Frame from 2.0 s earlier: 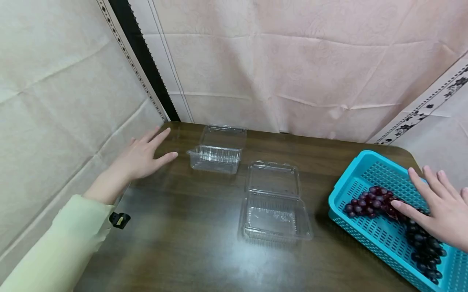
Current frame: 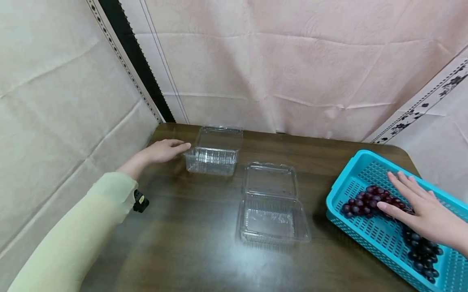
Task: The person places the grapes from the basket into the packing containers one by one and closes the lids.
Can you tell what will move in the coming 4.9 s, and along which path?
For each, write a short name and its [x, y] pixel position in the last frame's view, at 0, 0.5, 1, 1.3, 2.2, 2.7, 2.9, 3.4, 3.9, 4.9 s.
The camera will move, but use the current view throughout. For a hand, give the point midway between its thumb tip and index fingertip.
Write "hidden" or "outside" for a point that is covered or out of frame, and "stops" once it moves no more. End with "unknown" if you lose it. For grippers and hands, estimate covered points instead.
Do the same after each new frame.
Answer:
clear plastic clamshell container: [214, 152] [214, 153] [214, 155] [215, 155] [215, 163] stops
left hand: [185, 143] [185, 150] [186, 157] [187, 162] [188, 172] stops
right hand: [383, 187] [382, 186] [381, 183] [383, 183] [389, 188] [397, 195] [394, 200] [395, 206] [378, 210] [383, 203]

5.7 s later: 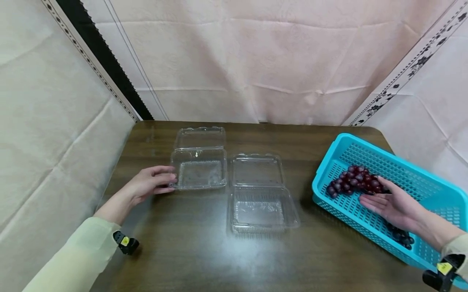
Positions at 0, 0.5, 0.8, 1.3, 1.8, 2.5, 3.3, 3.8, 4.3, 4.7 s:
bunch of red grapes: [354, 182] [352, 179] [349, 176] [346, 175] [346, 174] [346, 173] [345, 171] [345, 169] [344, 161] [352, 153]
right hand: [374, 183] [371, 175] [366, 174] [355, 173] [346, 171] [341, 169] [335, 166] [336, 165] [344, 159] [351, 152]

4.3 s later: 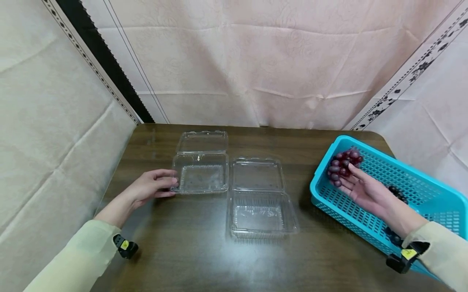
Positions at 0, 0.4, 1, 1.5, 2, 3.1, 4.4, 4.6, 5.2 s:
bunch of red grapes: [345, 165] [353, 158] [354, 138] [327, 130] [290, 134] [231, 150] [207, 171] [204, 171] [198, 174]
right hand: [345, 163] [352, 157] [353, 136] [326, 129] [290, 132] [231, 149] [206, 168] [202, 170] [195, 178]

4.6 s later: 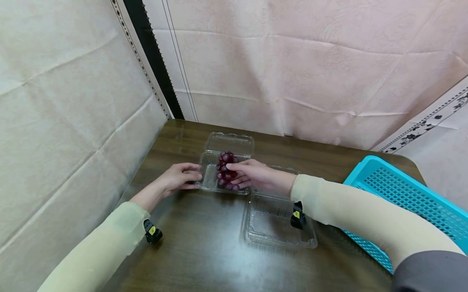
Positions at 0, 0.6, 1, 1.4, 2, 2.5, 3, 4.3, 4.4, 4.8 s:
bunch of red grapes: [227, 170] [222, 172] [220, 172] [219, 169] [216, 171] [217, 170] [218, 170] [222, 171] stops
right hand: [226, 169] [219, 175] [217, 177] [216, 181] [217, 177] [222, 175] [216, 182] [234, 163] [238, 156] [255, 138]

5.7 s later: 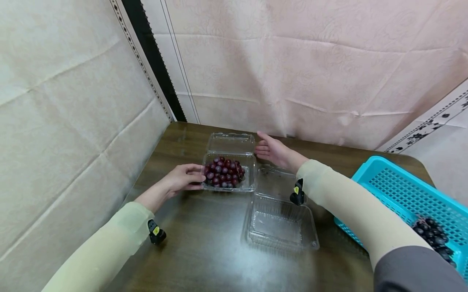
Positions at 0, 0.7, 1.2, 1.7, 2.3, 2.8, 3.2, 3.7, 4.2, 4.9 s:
left hand: [203, 173] [203, 173] [203, 173] [203, 173] [202, 173] [202, 174] [201, 173] [196, 169] [192, 163] [196, 173]
right hand: [258, 138] [256, 134] [257, 129] [255, 129] [249, 140] [245, 152] [243, 158] [243, 163] [242, 167] unknown

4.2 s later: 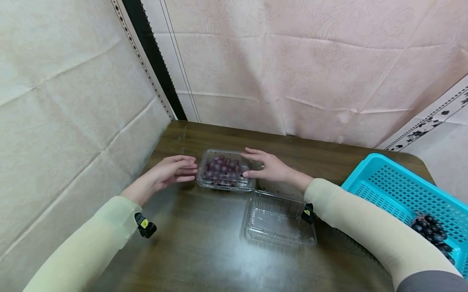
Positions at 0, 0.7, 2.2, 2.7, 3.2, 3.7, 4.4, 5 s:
left hand: [192, 161] [196, 170] [198, 177] [199, 177] [199, 177] [199, 177] [196, 173] [194, 173]

